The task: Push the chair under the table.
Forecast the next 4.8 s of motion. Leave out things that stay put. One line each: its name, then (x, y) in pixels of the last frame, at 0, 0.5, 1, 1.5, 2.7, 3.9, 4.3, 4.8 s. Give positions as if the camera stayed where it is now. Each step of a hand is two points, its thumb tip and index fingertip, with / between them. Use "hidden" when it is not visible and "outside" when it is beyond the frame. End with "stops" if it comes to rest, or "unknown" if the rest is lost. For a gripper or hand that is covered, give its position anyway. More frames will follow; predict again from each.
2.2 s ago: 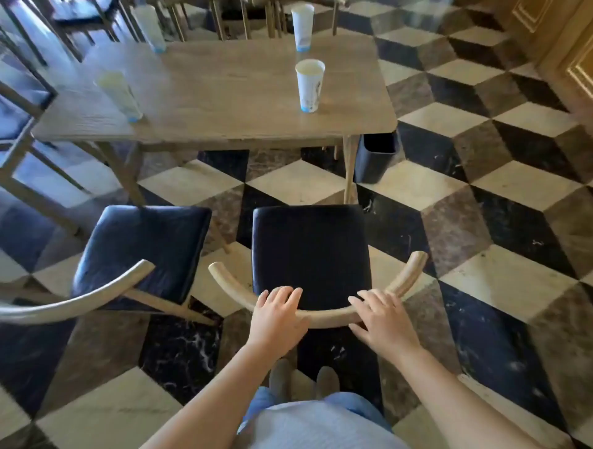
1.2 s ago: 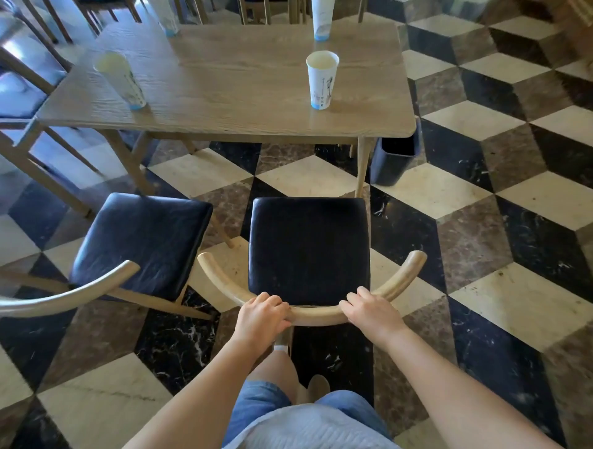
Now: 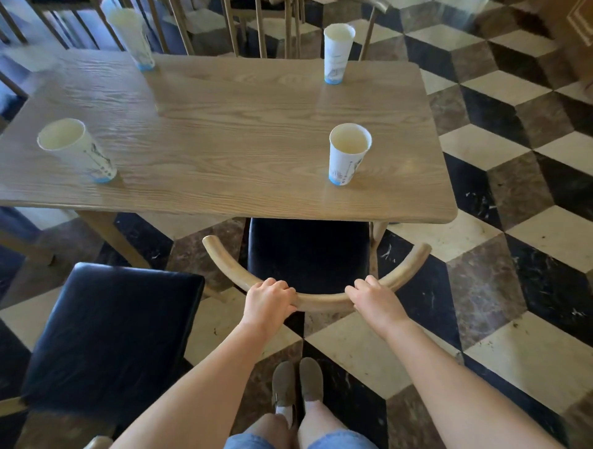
wooden chair with black seat: (310, 259) (311, 258) (317, 249) stops
wooden chair with black seat: (111, 343) (111, 343) (111, 343) (111, 341) (122, 343) (138, 300) (153, 267) (159, 253)
left hand: (298, 298)/(296, 287) (300, 309)/(301, 284) (198, 378)/(195, 366) outside outside outside outside (15, 291)/(25, 277)
right hand: (358, 299)/(352, 295) (355, 326)/(357, 306) (243, 372)/(248, 354) outside outside (19, 447)/(7, 426) (82, 366)/(66, 346) (110, 304)/(91, 286)

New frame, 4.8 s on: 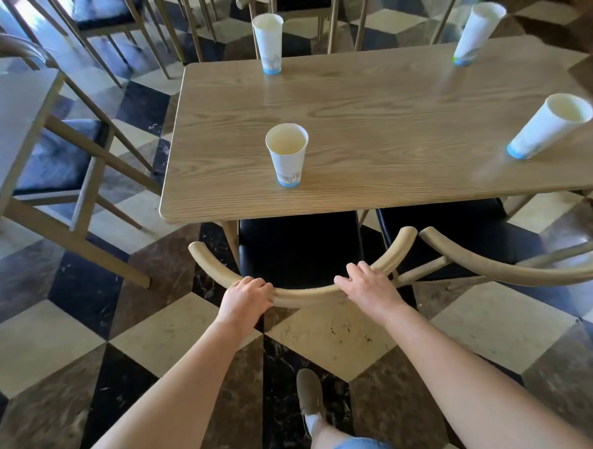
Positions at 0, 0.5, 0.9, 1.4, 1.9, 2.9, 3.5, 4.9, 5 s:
wooden chair with black seat: (302, 256) (303, 256) (303, 163) stops
left hand: (272, 302)/(273, 288) (277, 300)/(277, 284) (236, 294)/(232, 287) (115, 275)/(107, 260) (30, 182)/(30, 167) (75, 29)/(78, 21) outside outside outside
right hand: (366, 303)/(352, 287) (353, 292)/(349, 281) (273, 277)/(280, 265) (138, 251)/(146, 238) (69, 189)/(79, 175) (103, 33)/(112, 28) outside outside outside

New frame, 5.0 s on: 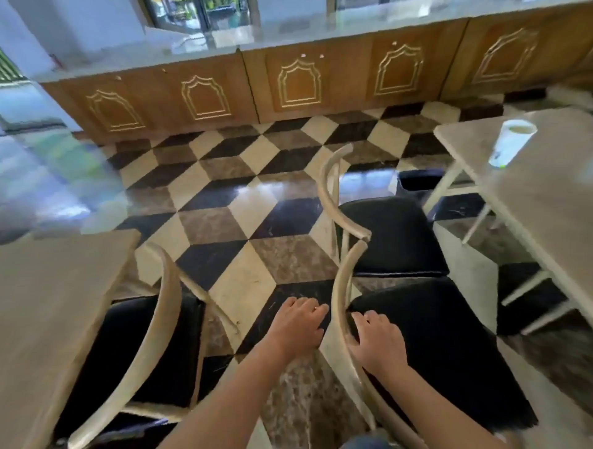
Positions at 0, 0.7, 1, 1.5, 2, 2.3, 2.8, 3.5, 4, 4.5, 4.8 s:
wooden chair with black seat: (435, 347) (418, 341) (411, 339) (416, 342) (451, 347) (481, 350) (519, 361) (528, 365) (533, 363) stops
wooden chair with black seat: (387, 233) (387, 233) (387, 233) (387, 233) (387, 233) (387, 233) (387, 233) (387, 233) (387, 233) (387, 233) (378, 214)
left hand: (324, 322)/(327, 300) (346, 323)/(362, 316) (334, 316)/(353, 317) (345, 308)/(355, 309) (373, 307)/(385, 305) (404, 311)/(419, 309) (458, 314)/(476, 310) (507, 323)/(534, 316) (432, 237)/(438, 235) (356, 188)/(368, 181) (341, 176)/(351, 170)
right hand: (343, 328)/(350, 310) (358, 353)/(376, 344) (326, 374)/(344, 369) (353, 378)/(363, 364) (384, 398)/(401, 381) (433, 408)/(446, 386) (516, 418)/(525, 394) (537, 383)/(556, 377) (443, 260)/(458, 258) (362, 200)/(377, 198) (343, 188)/(359, 187)

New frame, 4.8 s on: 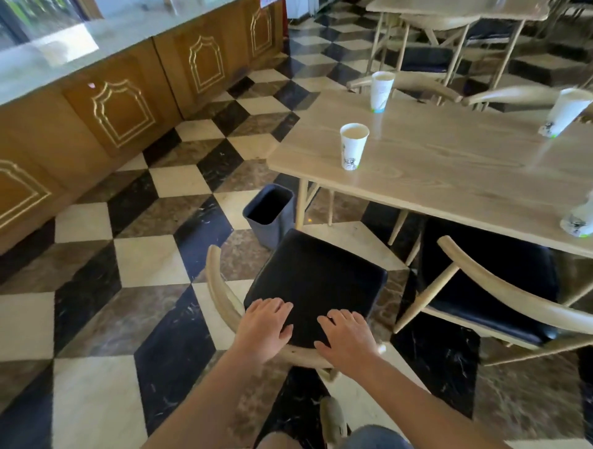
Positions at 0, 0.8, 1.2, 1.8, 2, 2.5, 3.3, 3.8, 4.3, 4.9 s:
wooden chair with black seat: (313, 292) (305, 295) (308, 287) (335, 250) (340, 239) (341, 224) (391, 203) stops
left hand: (291, 324)/(290, 302) (234, 328)/(244, 312) (229, 328)/(242, 311) (296, 270)/(303, 258) (293, 268)/(302, 252) (305, 241)/(312, 226) (352, 241)/(357, 230) (486, 309)/(496, 290) outside outside
right hand: (314, 336)/(318, 311) (273, 347)/(278, 337) (286, 345)/(289, 333) (345, 316)/(345, 296) (358, 291)/(356, 275) (365, 256)/(362, 243) (374, 251)/(383, 248) (503, 344)/(523, 342) outside outside

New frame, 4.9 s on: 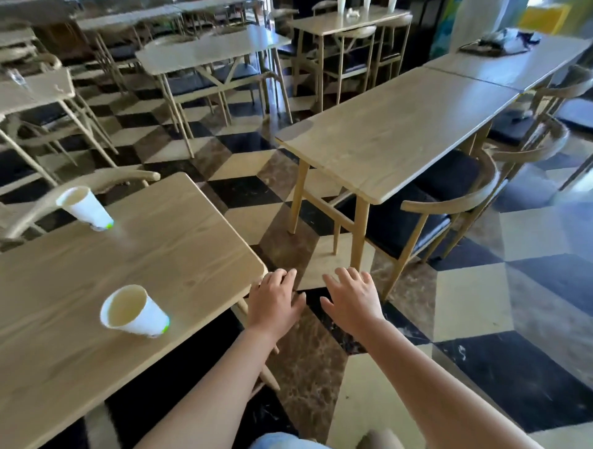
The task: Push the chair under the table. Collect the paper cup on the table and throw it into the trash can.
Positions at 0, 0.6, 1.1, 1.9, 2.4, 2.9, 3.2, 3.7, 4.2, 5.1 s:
white paper cup: (86, 208) (86, 208) (86, 208) (86, 208) (86, 208) (85, 207) (94, 200) (118, 154) (123, 121) (30, 134)
white paper cup: (135, 312) (135, 312) (135, 312) (135, 312) (135, 312) (138, 309) (112, 262) (115, 169) (117, 131) (25, 143)
left hand: (304, 291)/(292, 271) (307, 199)/(292, 191) (242, 179)/(228, 178) (165, 202)/(153, 215) (158, 262)/(133, 275) (138, 281)/(139, 284) (130, 242)/(121, 237) (119, 153)/(121, 157) (124, 120)/(119, 117) (23, 128)/(22, 129)
right hand: (319, 294)/(325, 275) (323, 194)/(317, 184) (250, 169)/(242, 164) (153, 174)/(145, 173) (112, 188)/(88, 189) (106, 189)/(85, 196) (108, 184)/(94, 184) (124, 143)/(123, 142) (131, 113)/(124, 109) (37, 124)/(30, 120)

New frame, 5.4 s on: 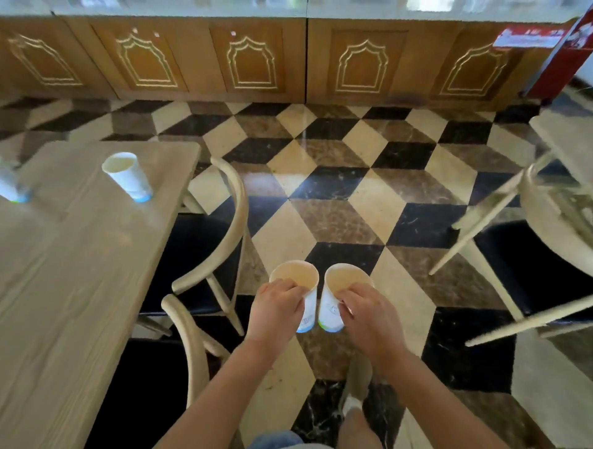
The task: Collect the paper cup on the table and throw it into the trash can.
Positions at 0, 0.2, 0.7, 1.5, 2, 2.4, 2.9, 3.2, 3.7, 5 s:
white paper cup: (341, 296) (338, 241) (311, 179) (246, 130) (197, 119) (174, 133) (160, 166) (157, 186) (160, 198) (160, 198)
white paper cup: (296, 293) (299, 247) (281, 197) (225, 149) (183, 140) (166, 155) (169, 189) (167, 209) (175, 208) (175, 208)
left hand: (296, 302)/(303, 296) (307, 238)/(311, 238) (292, 172)/(295, 170) (227, 117)/(227, 109) (181, 95)/(179, 91) (149, 106)/(147, 105) (143, 146)/(141, 147) (145, 171)/(143, 172) (141, 157)/(138, 160) (106, 135)/(95, 135)
right hand: (342, 313)/(341, 300) (345, 242)/(341, 235) (320, 164)/(317, 159) (248, 105)/(247, 100) (193, 87)/(194, 85) (162, 99)/(163, 98) (143, 136)/(143, 136) (142, 160)/(143, 160) (135, 152)/(133, 154) (36, 126)/(23, 127)

